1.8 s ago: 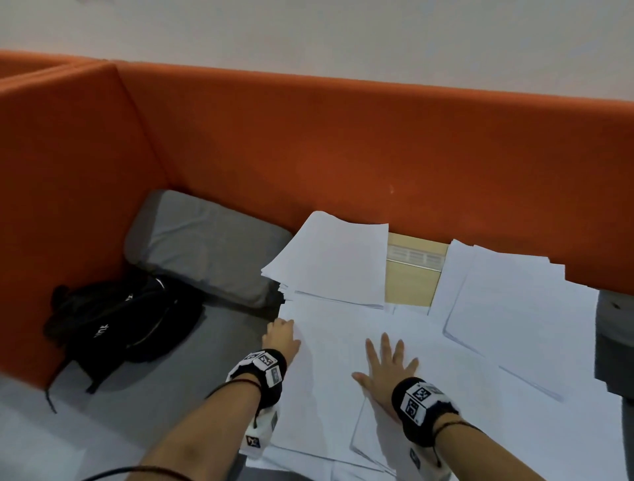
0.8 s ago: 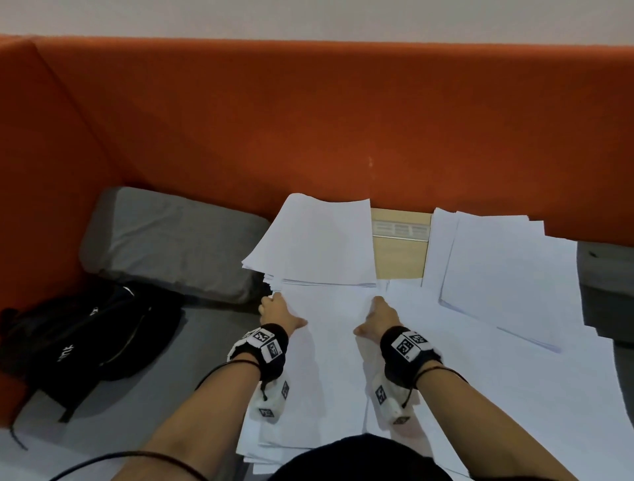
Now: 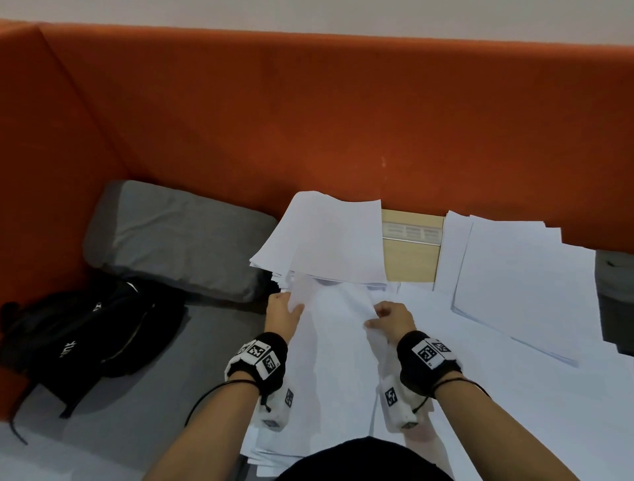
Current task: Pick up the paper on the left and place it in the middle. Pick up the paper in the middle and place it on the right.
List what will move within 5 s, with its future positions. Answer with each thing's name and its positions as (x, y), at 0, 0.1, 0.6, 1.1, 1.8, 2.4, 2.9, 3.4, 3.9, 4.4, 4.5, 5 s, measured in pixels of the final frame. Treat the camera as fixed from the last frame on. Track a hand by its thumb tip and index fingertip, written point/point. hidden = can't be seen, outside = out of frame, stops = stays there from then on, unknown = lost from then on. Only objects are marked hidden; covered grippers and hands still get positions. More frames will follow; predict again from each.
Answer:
stack of white paper: (332, 357) (335, 357) (334, 354) (334, 355) (338, 358) (331, 310) (332, 270) (350, 342) stops
left hand: (302, 307)/(300, 303) (303, 306)/(303, 308) (300, 297)/(294, 289) (280, 288)/(293, 289) (290, 315)/(294, 316) (289, 286)/(292, 270) (301, 265)/(297, 251) (287, 326)/(282, 311) (280, 317)/(279, 303) (275, 310)/(281, 299) (275, 310)/(279, 299) (285, 315)/(282, 309)
right hand: (366, 327)/(369, 320) (366, 329)/(368, 317) (379, 323)/(387, 296) (389, 325)/(389, 320) (382, 332)/(385, 329) (368, 303)/(370, 291) (358, 270)/(360, 257) (385, 324)/(391, 322) stops

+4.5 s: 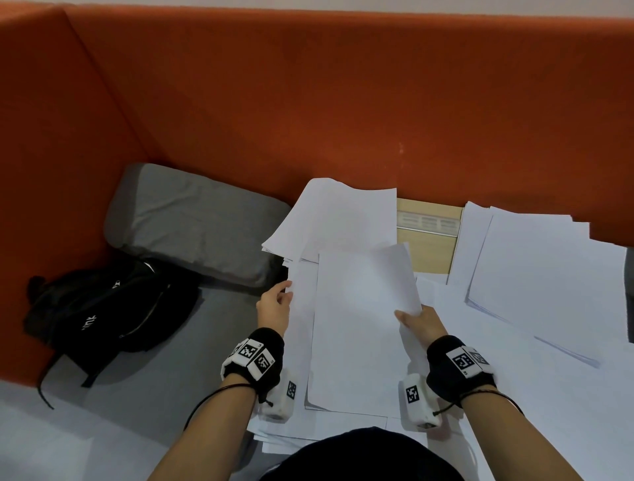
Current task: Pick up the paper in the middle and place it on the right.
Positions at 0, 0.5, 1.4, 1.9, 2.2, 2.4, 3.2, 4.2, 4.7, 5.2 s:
stack of white paper: (363, 329) (363, 330) (365, 328) (366, 328) (366, 329) (365, 330) (353, 297) (337, 320) (337, 320) (361, 251)
left hand: (284, 294)/(289, 284) (294, 299)/(292, 293) (300, 292)/(309, 294) (302, 296)/(312, 294) (296, 307)/(306, 301) (310, 305)/(311, 291) (290, 266)/(281, 238) (305, 303)/(288, 270) (300, 305)/(286, 272) (282, 261)/(290, 254)
right hand: (395, 312)/(402, 313) (395, 313)/(402, 312) (395, 313)/(402, 313) (396, 312)/(403, 312) (395, 313)/(404, 312) (395, 313)/(403, 311) (397, 286)/(396, 280) (378, 317)/(369, 292) (380, 315)/(371, 295) (403, 256)/(404, 245)

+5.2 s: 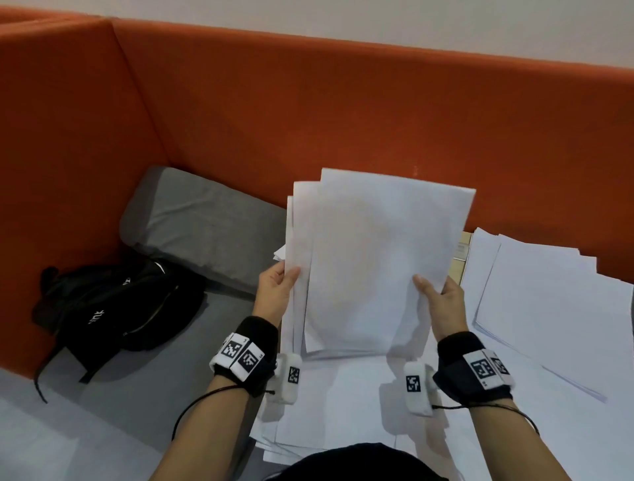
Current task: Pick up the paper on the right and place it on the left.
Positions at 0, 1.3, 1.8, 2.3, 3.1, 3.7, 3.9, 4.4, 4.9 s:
stack of white paper: (374, 266) (421, 257) (373, 338) (374, 337) (389, 347) (376, 323) (431, 244) (401, 278) (374, 326)
white paper sheet: hidden (318, 365) (318, 365) (308, 362) (322, 217) hidden hidden hidden hidden
white paper sheet: hidden hidden hidden hidden hidden hidden (327, 354) (327, 354) (312, 333)
left hand: (297, 270)/(306, 263) (307, 311)/(302, 296) (302, 322)/(298, 314) (309, 312)/(304, 305) (275, 218)/(278, 213) (334, 303)/(316, 281) (297, 297)/(288, 286) (290, 311)/(289, 304) (294, 310)/(295, 300)
right hand: (416, 274)/(416, 263) (444, 269)/(450, 269) (410, 330)/(418, 331) (410, 331)/(417, 333) (418, 322)/(424, 325) (403, 320)/(408, 316) (436, 277)/(448, 277) (424, 295)/(429, 295) (406, 334)/(412, 332)

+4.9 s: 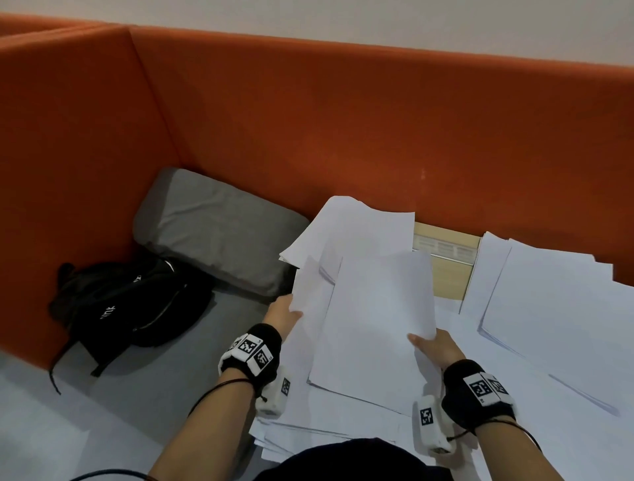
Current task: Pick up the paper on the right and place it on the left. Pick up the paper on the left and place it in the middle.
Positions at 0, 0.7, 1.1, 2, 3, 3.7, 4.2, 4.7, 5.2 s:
stack of white paper: (376, 329) (383, 356) (377, 333) (377, 335) (378, 340) (382, 341) (384, 340) (384, 340) (390, 339)
white paper sheet: (307, 332) (339, 281) (367, 318) hidden hidden hidden hidden hidden hidden
white paper sheet: hidden hidden hidden (309, 329) (281, 190) hidden hidden hidden hidden
left hand: (297, 311)/(298, 301) (309, 284)/(311, 272) (334, 289)/(328, 275) (303, 306)/(299, 297) (240, 206)/(235, 198) (312, 301)/(300, 290) (298, 311)/(297, 301) (301, 317)/(299, 315) (304, 313)/(292, 317)
right hand: (409, 338)/(416, 336) (425, 309)/(414, 326) (452, 301)/(420, 322) (410, 341)/(410, 334) (412, 342)/(413, 335) (416, 336)/(421, 333) (417, 335)/(424, 332) (416, 335)/(422, 332) (422, 336)/(429, 332)

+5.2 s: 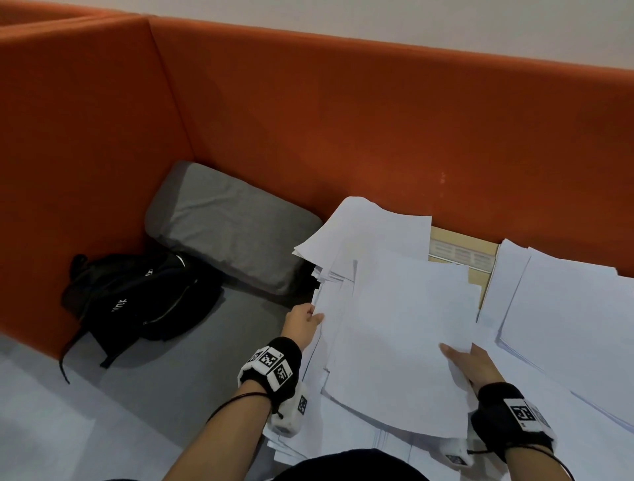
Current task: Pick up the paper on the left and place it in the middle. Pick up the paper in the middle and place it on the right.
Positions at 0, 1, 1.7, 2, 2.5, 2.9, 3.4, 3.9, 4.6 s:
stack of white paper: (404, 345) (408, 354) (409, 355) (410, 355) (409, 363) (411, 415) (415, 368) (408, 340) (428, 272)
white paper sheets: (322, 342) (331, 350) (334, 344) (341, 325) (349, 216) (397, 308) (414, 373) hidden hidden
left hand: (318, 316)/(307, 320) (334, 324)/(329, 315) (338, 325)/(334, 315) (337, 331)/(335, 310) (300, 219)/(299, 203) (349, 271)/(354, 266) (378, 315)/(382, 309) (375, 291)/(351, 268) (374, 241)/(361, 222)
right hand: (438, 344)/(445, 341) (440, 354)/(445, 349) (441, 353)/(445, 348) (441, 354)/(446, 348) (440, 354)/(445, 352) (460, 359)/(454, 355) (453, 332)/(437, 339) (447, 341)/(444, 330) (457, 278)/(462, 266)

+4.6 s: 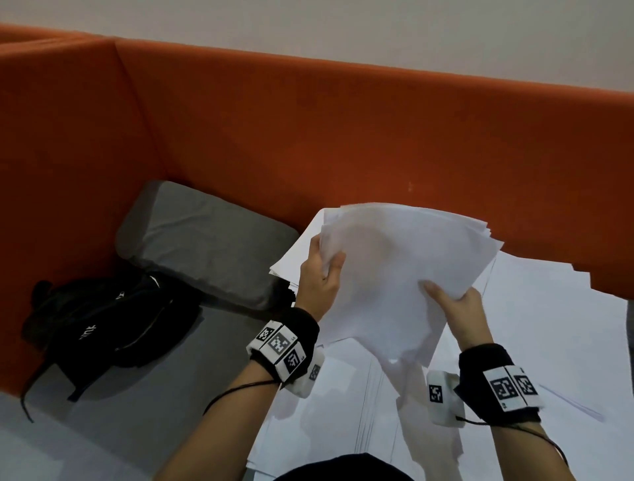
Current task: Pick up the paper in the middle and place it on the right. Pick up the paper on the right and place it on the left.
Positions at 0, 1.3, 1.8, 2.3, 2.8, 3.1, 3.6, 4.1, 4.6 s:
stack of white paper: (396, 278) (403, 352) (402, 352) (402, 352) (409, 353) (410, 376) (403, 356) stops
white paper sheets: hidden (312, 383) (321, 362) (321, 362) (322, 341) (363, 228) hidden hidden hidden
left hand: (343, 250)/(330, 232) (310, 334)/(300, 308) (315, 332)/(307, 322) (325, 334)/(321, 307) (311, 293)/(315, 278) (311, 210)/(305, 188) (359, 310)/(350, 288) (342, 315)/(337, 301) (311, 331)/(301, 319)
right hand: (424, 282)/(428, 270) (441, 350)/(449, 354) (442, 350)/(449, 353) (442, 350)/(448, 354) (442, 351)/(448, 353) (444, 356)/(445, 358) (467, 330)/(461, 347) (437, 362)/(444, 359) (438, 360)/(446, 358)

